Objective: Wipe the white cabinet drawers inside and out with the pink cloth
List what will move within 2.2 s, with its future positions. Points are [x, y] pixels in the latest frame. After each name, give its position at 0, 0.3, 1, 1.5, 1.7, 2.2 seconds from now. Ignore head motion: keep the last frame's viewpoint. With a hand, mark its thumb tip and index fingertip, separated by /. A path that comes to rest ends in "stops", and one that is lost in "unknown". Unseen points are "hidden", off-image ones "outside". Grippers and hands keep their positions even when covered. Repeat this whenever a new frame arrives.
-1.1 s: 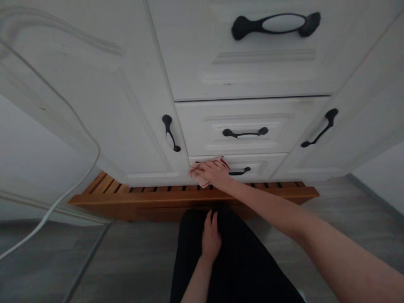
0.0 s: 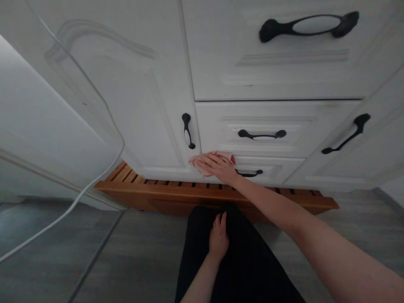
pink patterned cloth: [211, 163] [214, 182] [261, 185] [300, 201] [309, 232] [335, 262]
left hand: [219, 232]/[224, 213] [219, 231]/[224, 212] [220, 229]/[224, 212] [219, 230]/[224, 213] [230, 235]/[237, 218] [343, 288]/[325, 235]
right hand: [210, 168]/[198, 163] [208, 185]/[204, 185] [261, 188]/[251, 190] [307, 204]/[298, 200] [316, 230]/[311, 220] [346, 260]/[324, 241]

